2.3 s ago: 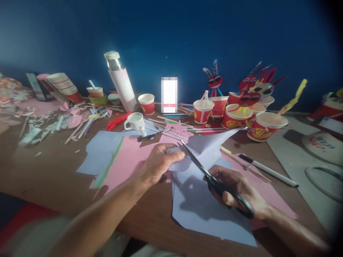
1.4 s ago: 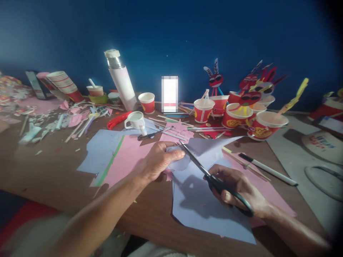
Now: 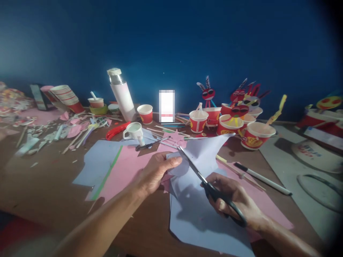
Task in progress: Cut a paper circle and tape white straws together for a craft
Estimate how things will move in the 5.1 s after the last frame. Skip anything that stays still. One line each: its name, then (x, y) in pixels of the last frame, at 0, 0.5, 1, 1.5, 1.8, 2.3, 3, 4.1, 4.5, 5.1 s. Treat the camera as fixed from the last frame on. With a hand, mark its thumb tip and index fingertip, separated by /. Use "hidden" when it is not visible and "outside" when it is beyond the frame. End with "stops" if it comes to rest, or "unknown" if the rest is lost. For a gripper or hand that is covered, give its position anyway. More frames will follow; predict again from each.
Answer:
black-handled scissors: (206, 184) (204, 187) (204, 187) (204, 187) (204, 188) (204, 189) (203, 189) (203, 189) (203, 189) (211, 176)
light blue paper circle: (177, 165) (175, 167) (175, 168) (174, 168) (173, 168) (174, 170) (172, 169) (170, 170) (170, 170) (179, 170)
light blue paper sheet with curved cutout: (204, 151) (194, 165) (192, 170) (192, 170) (191, 170) (193, 164) (192, 164) (182, 172) (181, 172) (191, 173)
left hand: (182, 158)/(177, 168) (179, 162)/(175, 169) (178, 163)/(177, 167) (178, 163)/(177, 166) (177, 163)/(175, 167) (181, 168)/(177, 169) (180, 167)/(177, 168) (177, 167)/(171, 166) (176, 167)/(172, 166) (186, 164)/(181, 170)
right hand: (215, 204)/(206, 191) (216, 207)/(205, 196) (215, 208)/(206, 198) (213, 209)/(205, 196) (213, 208)/(206, 197) (214, 209)/(204, 198) (212, 209)/(204, 197) (212, 209)/(206, 199) (210, 208)/(205, 199) (221, 194)/(209, 184)

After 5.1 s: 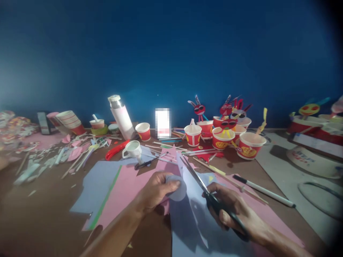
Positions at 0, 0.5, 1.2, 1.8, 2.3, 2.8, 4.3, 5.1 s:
black-handled scissors: (208, 193) (214, 175) (209, 192) (208, 186) (200, 201) (200, 202) (203, 204) (204, 203)
light blue paper circle: (176, 188) (171, 179) (199, 213) (190, 201) (178, 193) (179, 194) (178, 196) (179, 193)
light blue paper sheet with curved cutout: (189, 191) (180, 170) stops
left hand: (182, 182)/(179, 189) (173, 175)/(173, 177) (207, 217)/(205, 215) (193, 189)/(190, 197) (180, 183)/(179, 191) (182, 184)/(180, 193) (182, 188)/(183, 195) (183, 185)/(183, 188)
right hand: (217, 213)/(207, 202) (213, 194)/(207, 179) (210, 213)/(206, 194) (208, 201)/(205, 194) (205, 220)/(205, 219) (206, 222)/(204, 219) (206, 228)/(202, 216) (208, 226)/(204, 213)

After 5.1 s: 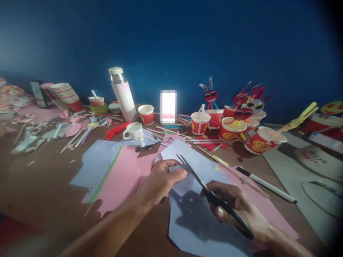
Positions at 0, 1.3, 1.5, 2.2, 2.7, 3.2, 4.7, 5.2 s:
black-handled scissors: (207, 190) (207, 192) (207, 192) (206, 191) (206, 192) (207, 193) (212, 178) (211, 174)
light blue paper circle: (182, 178) (180, 177) (179, 177) (178, 175) (179, 180) (179, 180) (181, 177) (193, 198)
left hand: (188, 171)/(187, 174) (187, 170)/(186, 171) (184, 169)/(184, 171) (184, 169)/(181, 174) (186, 173)/(183, 181) (186, 173)/(181, 180) (187, 172)/(184, 177) (202, 196)/(197, 197)
right hand: (210, 212)/(205, 199) (206, 212)/(203, 199) (207, 211)/(203, 200) (214, 213)/(205, 204) (213, 214)/(204, 203) (213, 217)/(203, 201) (214, 191)/(209, 187) (209, 197)/(206, 178)

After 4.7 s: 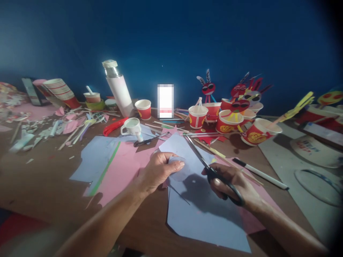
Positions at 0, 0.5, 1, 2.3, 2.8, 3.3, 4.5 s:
black-handled scissors: (207, 168) (207, 165) (205, 172) (204, 179) (202, 181) stops
light blue paper circle: (178, 168) (190, 187) (192, 193) (180, 168) (180, 171) stops
left hand: (183, 163)/(181, 169) (198, 185)/(194, 187) (202, 193)/(201, 197) (184, 161)/(182, 169) (183, 165)/(185, 168) (183, 165)/(184, 170) (182, 167)/(180, 173)
right hand: (209, 180)/(205, 177) (204, 186)/(202, 169) (201, 190)/(201, 175) (209, 195)/(201, 189) (204, 199)/(201, 192) (204, 197)/(200, 191) (204, 199)/(201, 194)

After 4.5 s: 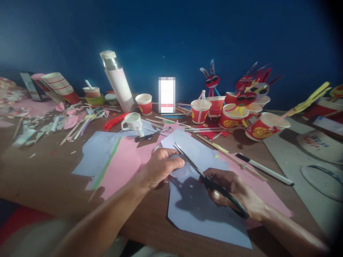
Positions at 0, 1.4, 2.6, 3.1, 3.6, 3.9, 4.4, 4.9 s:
black-handled scissors: (204, 177) (207, 175) (209, 175) (212, 159) (215, 151) (216, 151) (224, 156) (230, 158)
light blue paper circle: (180, 166) (176, 160) (175, 160) (179, 155) (181, 149) (180, 149) (167, 142) (170, 147)
left hand: (184, 162)/(182, 168) (184, 157)/(180, 161) (182, 156)/(180, 160) (184, 151)/(185, 154) (170, 138)/(189, 144) (181, 147)/(187, 146) (173, 139)/(174, 142) (177, 146)/(178, 151)
right hand: (206, 195)/(203, 189) (209, 192)/(203, 185) (205, 190)/(203, 182) (207, 171)/(207, 162) (219, 162)/(216, 152) (222, 162)/(216, 153) (235, 173)/(225, 165) unknown

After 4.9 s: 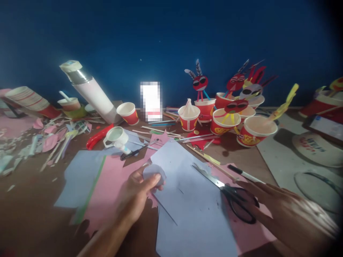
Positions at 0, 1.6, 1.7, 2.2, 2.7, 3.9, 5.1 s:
light blue paper circle: (154, 176) (162, 198) (167, 201) (182, 191) (180, 193) hidden hidden
left hand: (160, 176)/(163, 179) (168, 199)/(171, 202) (169, 203)/(176, 201) (173, 210)/(186, 190) (166, 215)/(176, 207) (172, 222)/(179, 210) (171, 207)/(176, 204)

